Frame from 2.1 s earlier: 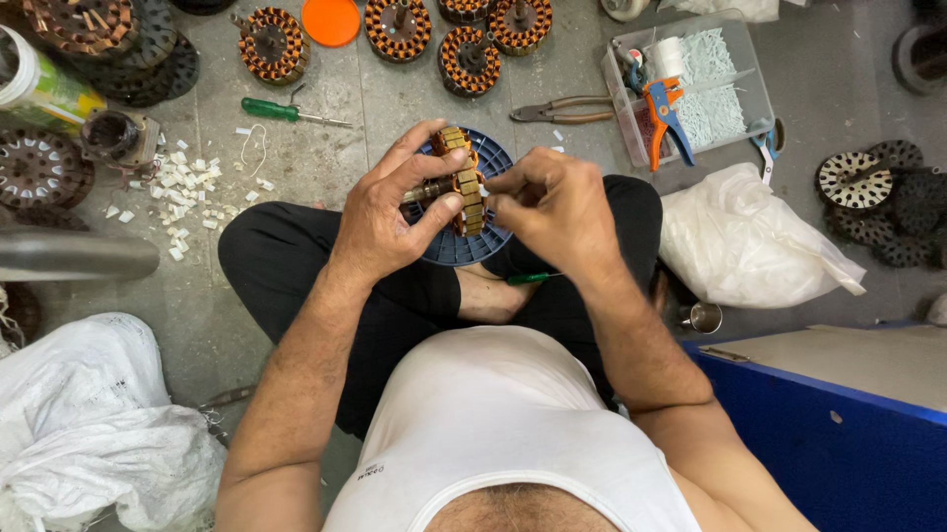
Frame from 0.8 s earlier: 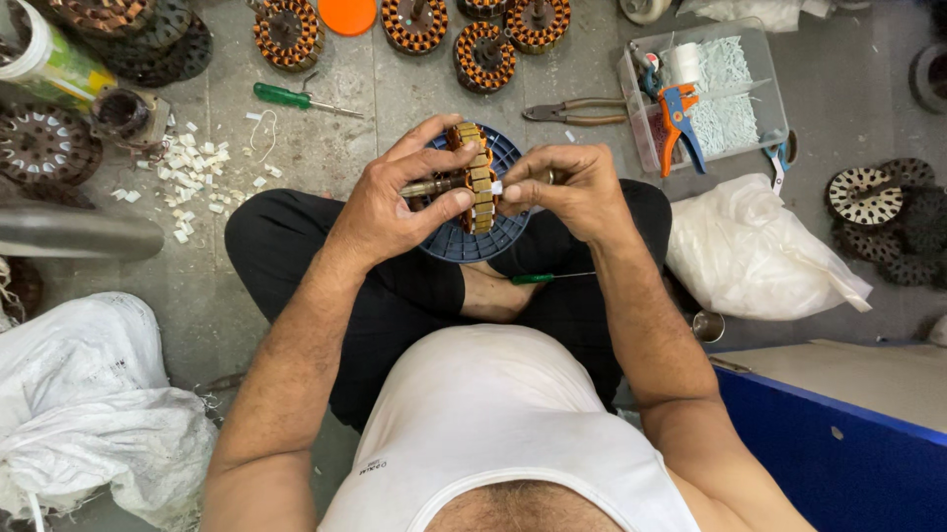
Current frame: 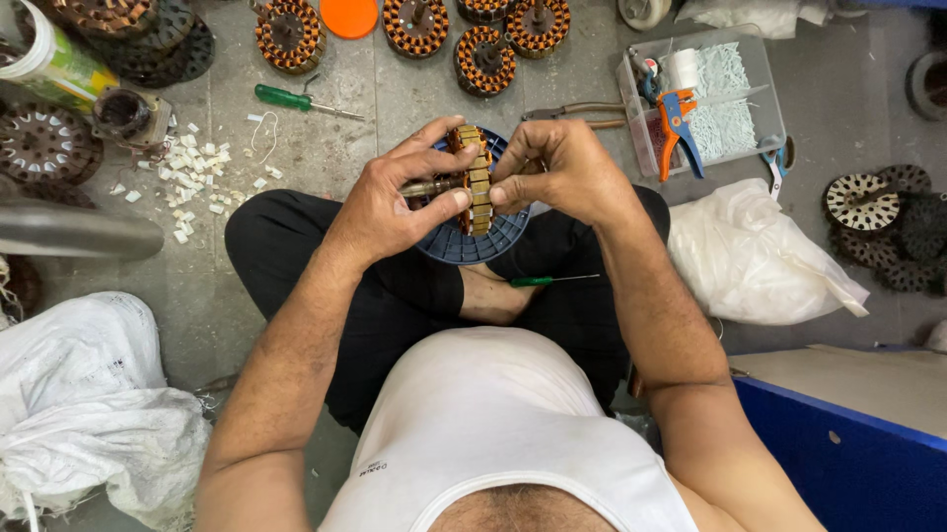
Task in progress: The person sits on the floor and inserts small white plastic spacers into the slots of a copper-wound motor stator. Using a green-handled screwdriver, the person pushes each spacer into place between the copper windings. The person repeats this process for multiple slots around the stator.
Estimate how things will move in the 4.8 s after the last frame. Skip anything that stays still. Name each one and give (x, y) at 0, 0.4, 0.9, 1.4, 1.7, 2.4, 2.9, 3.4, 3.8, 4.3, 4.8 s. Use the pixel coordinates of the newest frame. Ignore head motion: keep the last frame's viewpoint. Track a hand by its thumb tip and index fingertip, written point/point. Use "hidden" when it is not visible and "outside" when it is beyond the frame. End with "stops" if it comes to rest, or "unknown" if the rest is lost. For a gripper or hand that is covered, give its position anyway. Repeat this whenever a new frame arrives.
green-handled screwdriver: (553, 279) (553, 279) (546, 254) (538, 231) (574, 210) (585, 200) (574, 206) (559, 223) (530, 238) (551, 198) (563, 218)
left hand: (466, 205)/(472, 159) (456, 196)/(475, 149) (485, 238)/(460, 115) (484, 222)/(474, 134) (469, 201)/(473, 131) (461, 200)/(467, 133) (458, 202)/(464, 141) (458, 213)/(474, 143) (458, 213)/(472, 149) stops
right hand: (494, 190)/(504, 174) (522, 249)/(528, 239) (535, 264)/(534, 266) (549, 234)/(563, 217) (575, 209)/(593, 189) (576, 202)/(621, 167) (555, 193)/(602, 172) (521, 215)/(571, 196) (498, 220)/(541, 212) (510, 198)/(557, 184) (519, 206)/(567, 197)

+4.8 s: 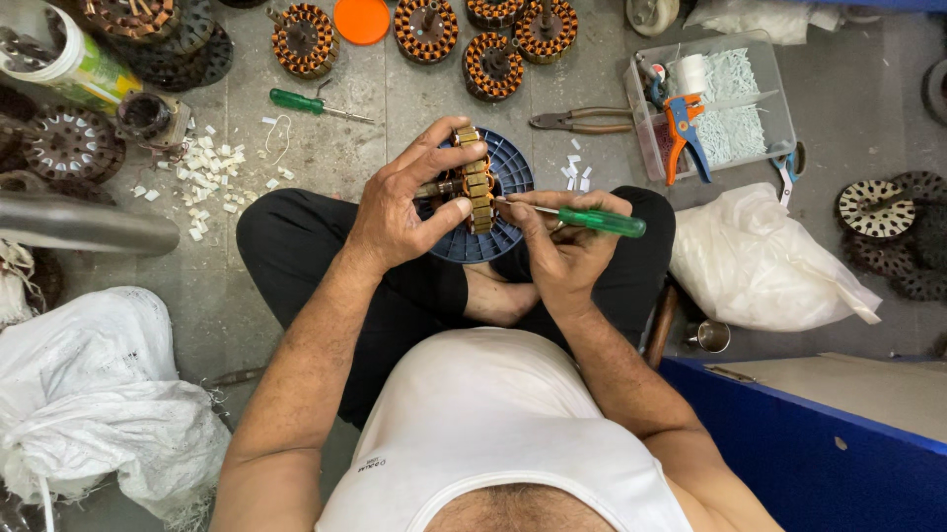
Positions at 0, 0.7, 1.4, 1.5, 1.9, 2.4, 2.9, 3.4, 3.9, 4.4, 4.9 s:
copper-wound motor stator: (475, 180) (475, 179) (475, 175) (475, 174) (483, 173) (480, 154) (471, 181) (471, 183) (469, 186) (471, 183) (473, 178)
green-handled screwdriver: (571, 216) (558, 219) (532, 216) (525, 214) (496, 206) (429, 209) (555, 189) (554, 205) (559, 176) (554, 199) (619, 136)
left hand: (462, 211)/(479, 152) (460, 212)/(476, 154) (488, 240)/(480, 150) (487, 240)/(481, 150) (487, 237)/(485, 150) (481, 231)/(481, 148) (481, 239)/(459, 193) (485, 241)/(457, 203) (482, 245)/(455, 208) (484, 241)/(457, 206) (489, 235)/(465, 176)
right hand: (525, 207)/(573, 198) (515, 208)/(559, 197) (497, 202)/(532, 188) (491, 202)/(528, 185) (473, 201)/(493, 175) (465, 200)/(455, 182) (515, 192)/(550, 171) (507, 200)/(540, 185) (515, 191)/(553, 162) (505, 196)/(537, 180) (617, 162)/(637, 121)

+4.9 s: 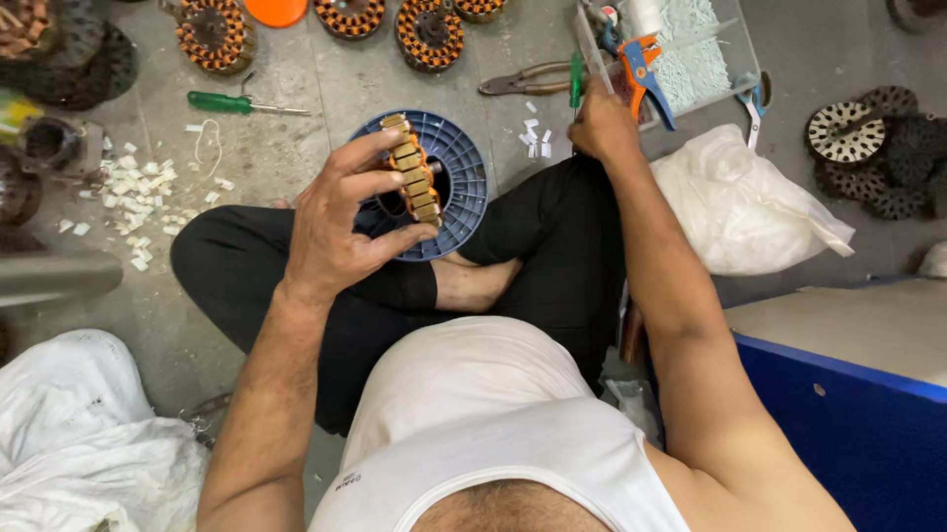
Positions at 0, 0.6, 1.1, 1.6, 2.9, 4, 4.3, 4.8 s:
green-handled screwdriver: (576, 98) hidden hidden (565, 136) stops
small white plastic spacer: hidden hidden hidden (471, 281) (449, 188) stops
left hand: (436, 235)/(394, 179) (425, 244)/(373, 174) (401, 228)/(362, 195) (457, 294)/(451, 280) (416, 206)/(407, 141) (419, 207)/(412, 153) stops
right hand: (577, 125)/(592, 78) (556, 135)/(555, 117) (547, 116)/(558, 110) (487, 277)/(484, 260) (458, 199)/(459, 182) (455, 197)/(455, 184) (455, 197)/(453, 182) (457, 190)/(459, 172)

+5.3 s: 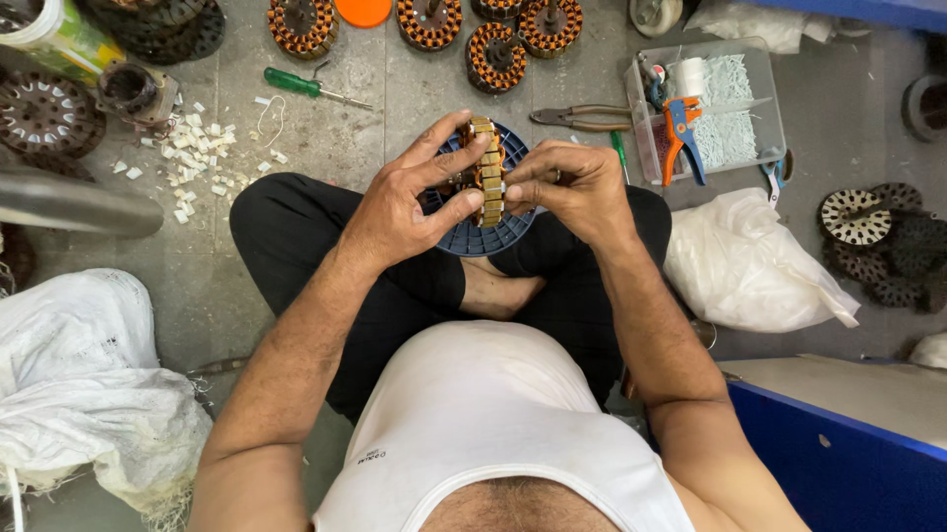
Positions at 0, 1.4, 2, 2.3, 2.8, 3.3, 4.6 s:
green-handled screwdriver: (621, 157) (621, 157) (628, 134) (621, 143) (642, 196) (535, 247) (629, 216)
left hand: (481, 206)/(488, 145) (479, 212)/(482, 126) (499, 235)/(493, 115) (503, 237)/(495, 121) (495, 215)/(492, 124) (493, 219)/(491, 125) (486, 207)/(501, 127)
right hand: (511, 191)/(512, 177) (593, 149)/(602, 142) (610, 183)/(616, 162) (614, 166)/(625, 137) (585, 206)/(609, 190) (516, 222)/(551, 211) (544, 214)/(592, 204)

